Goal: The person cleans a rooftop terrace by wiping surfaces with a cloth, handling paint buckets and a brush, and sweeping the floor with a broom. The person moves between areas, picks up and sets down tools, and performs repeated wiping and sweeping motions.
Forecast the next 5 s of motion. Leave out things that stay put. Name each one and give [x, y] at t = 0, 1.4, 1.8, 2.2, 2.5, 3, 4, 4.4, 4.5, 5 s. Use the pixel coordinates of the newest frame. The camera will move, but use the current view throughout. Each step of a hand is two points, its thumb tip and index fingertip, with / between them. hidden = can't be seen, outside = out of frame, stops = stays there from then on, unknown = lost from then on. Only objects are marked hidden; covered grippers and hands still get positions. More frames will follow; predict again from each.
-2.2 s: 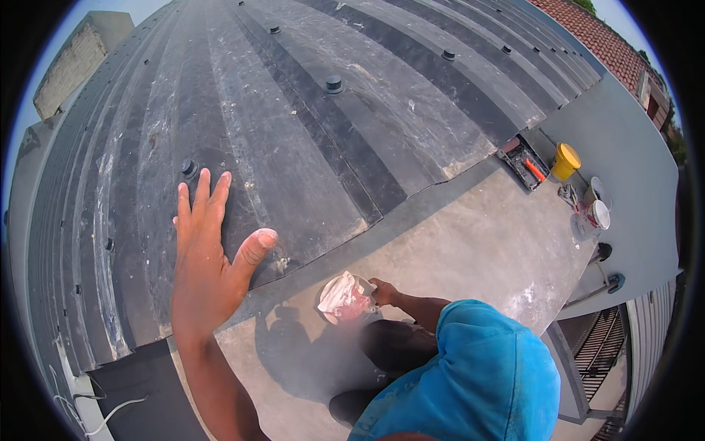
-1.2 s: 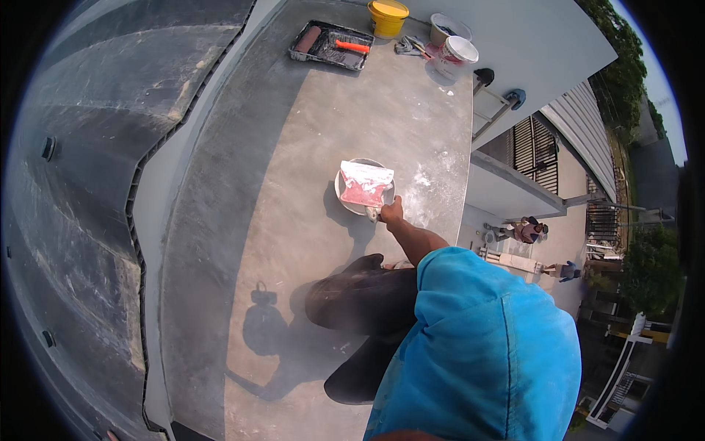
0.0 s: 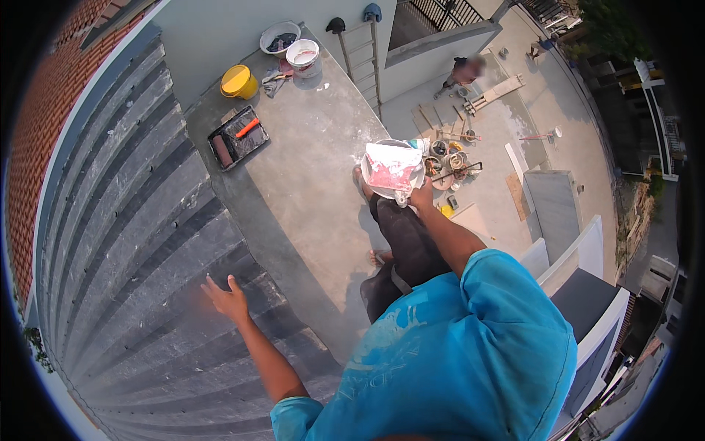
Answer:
round gray tray with putty-covered scraper: [392, 169] [284, 32] [274, 35] stops
white paint bucket with red handle: [303, 57] [303, 57] [303, 57] [303, 57] [314, 68] [314, 69] [315, 70] [317, 67] stops
left hand: [228, 279]/[207, 281] [219, 98]/[225, 103] [272, 124]/[264, 140] [287, 137]/[275, 150] [283, 135]/[273, 147] [277, 137]/[267, 146] [280, 120]/[270, 125] [277, 91]/[274, 90] [285, 81]/[281, 76] [293, 92]/[287, 92]
right hand: [411, 190]/[418, 177] [304, 55]/[313, 53] [298, 46]/[306, 41] [308, 42]/[313, 36] [327, 62]/[337, 61] [323, 69]/[331, 69] [292, 104]/[296, 99] [306, 83]/[313, 85] [320, 72]/[325, 76] [322, 60]/[330, 64]

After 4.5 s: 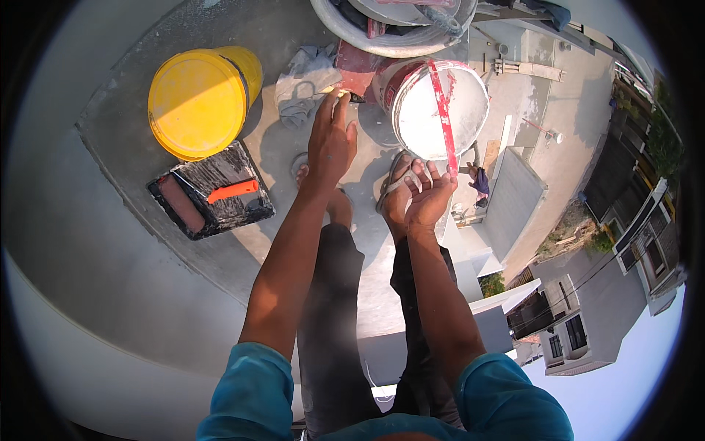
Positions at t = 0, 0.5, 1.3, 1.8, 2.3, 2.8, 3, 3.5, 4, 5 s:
white paint bucket with red handle: [437, 107] [445, 113] [453, 126] [430, 119] [426, 117] [436, 115] stops
wide red plastic scraper: [356, 66] [356, 66] [336, 146] [384, 14] outside stops
yellow lidded bucket: [199, 103] [199, 103] [199, 103] [199, 103] [199, 103] [207, 95] [214, 91] [207, 96] [187, 131] [203, 152]
left hand: [355, 125]/[347, 99] [350, 115]/[335, 102] [334, 181]/[328, 184] [315, 55]/[293, 37] outside [188, 137]/[199, 141] [184, 128]/[188, 132] [179, 116]/[189, 123] [174, 143]/[193, 143] [210, 149]/[229, 160]
right hand: [446, 173]/[443, 163] [471, 153]/[469, 139] [458, 165]/[462, 154] [431, 151]/[443, 147] [439, 150]/[452, 148] [473, 160]/[489, 151] [474, 153]/[488, 145] [456, 167]/[455, 166] [456, 156]/[455, 151] [448, 221]/[464, 208]

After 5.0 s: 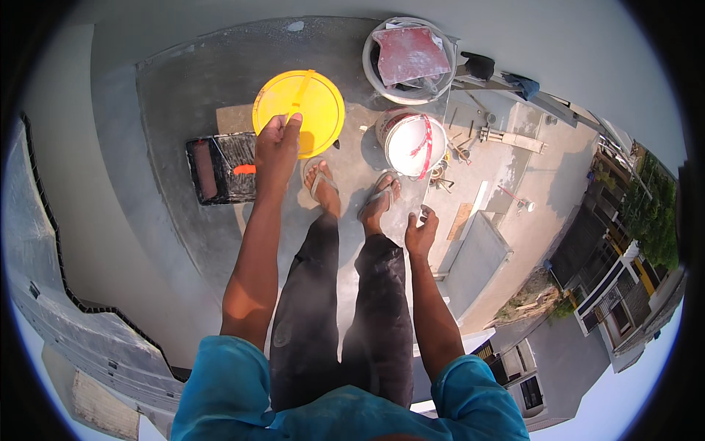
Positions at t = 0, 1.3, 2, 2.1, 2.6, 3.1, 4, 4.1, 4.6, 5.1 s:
yellow lidded bucket: [298, 112] [318, 78] stops
blue-gray rag: hidden [311, 111] [303, 137] [307, 135] [314, 155] [299, 151] [298, 159] [302, 162] [313, 183] [329, 181]
yellow-handled paintbrush: [336, 143] [345, 147] [329, 157] [331, 162] [323, 175] [356, 178] [329, 184] [330, 192] [410, 174] [446, 174]
left hand: [298, 114]/[300, 126] [285, 120]/[290, 120] [310, 157]/[312, 154] [313, 159]/[313, 154] [297, 140]/[309, 145] [282, 152]/[296, 144] [304, 167]/[304, 158] [286, 154]/[294, 148] [268, 237]/[296, 176] [289, 204]/[275, 170]
right hand: [411, 217]/[423, 209] [348, 170]/[349, 161] [346, 184]/[341, 169] [350, 186]/[344, 172] [342, 199]/[337, 181] [373, 204]/[369, 191] [346, 214]/[341, 194] [351, 224]/[348, 204] [352, 223]/[380, 219] [391, 217]/[410, 211]

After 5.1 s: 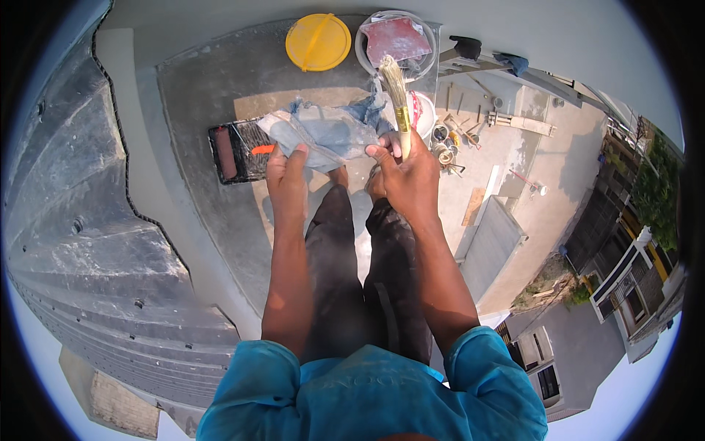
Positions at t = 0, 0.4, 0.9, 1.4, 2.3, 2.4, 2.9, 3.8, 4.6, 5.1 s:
blue-gray rag: [326, 132] [333, 156] [283, 201] [272, 110] stops
yellow-handled paintbrush: [401, 112] [382, 109] [307, 139] [331, 152] [330, 151] [331, 151] [332, 157] [331, 161] [334, 162] [337, 160]
left hand: [298, 147]/[287, 128] [317, 180]/[311, 158] [249, 196]/[272, 171] [295, 151]/[307, 146] [303, 152]/[296, 136] [305, 150]/[298, 137] [306, 151]/[305, 138] [299, 151]/[303, 143] [303, 153]/[304, 134] [309, 155]/[305, 118]
right hand: [370, 151]/[384, 146] [355, 157]/[366, 140] [314, 166]/[332, 161] [342, 172]/[351, 172] [341, 171]/[351, 177] [341, 171]/[351, 176] [341, 176]/[355, 177] [340, 178]/[355, 182] [345, 176]/[358, 183] [349, 176]/[361, 183]

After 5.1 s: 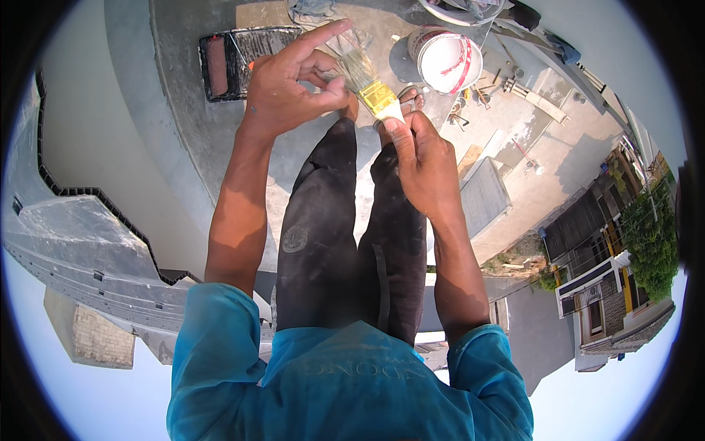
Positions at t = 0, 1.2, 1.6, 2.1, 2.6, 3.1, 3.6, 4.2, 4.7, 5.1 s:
yellow-handled paintbrush: [376, 96] [375, 97] [377, 96] [378, 99] [377, 101] [378, 104] [377, 104] [376, 108] [377, 112] [378, 115]
left hand: [337, 81]/[344, 27] [328, 80]/[324, 15] [351, 91]/[322, 18] [347, 89]/[319, 20] [341, 84]/[330, 24] [339, 92]/[339, 26] [348, 95]/[327, 23] [346, 97]/[335, 27] [341, 97]/[341, 34] [345, 96]/[355, 39]
right hand: [390, 121]/[399, 132] [390, 121]/[395, 136] [393, 119]/[395, 142] [393, 123]/[397, 143] [386, 131]/[409, 132] [390, 133]/[413, 137] [388, 133]/[415, 136] [387, 138]/[415, 138] [389, 141]/[417, 142] [392, 143]/[418, 142]

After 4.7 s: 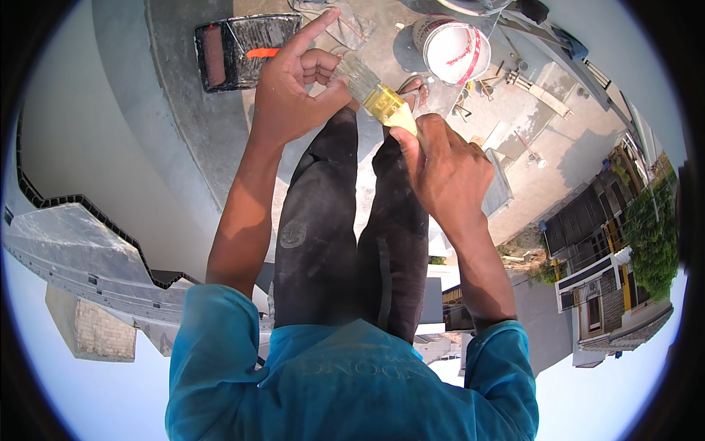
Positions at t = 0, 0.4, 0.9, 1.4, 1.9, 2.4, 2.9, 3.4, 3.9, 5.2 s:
left hand: [343, 86]/[342, 18] [347, 84]/[358, 23] [340, 82]/[349, 21] [353, 84]/[339, 7] [355, 85]/[338, 9] [334, 82]/[323, 17] [357, 93]/[341, 30] [348, 91]/[358, 37] [348, 93]/[350, 26] [346, 94]/[354, 26]

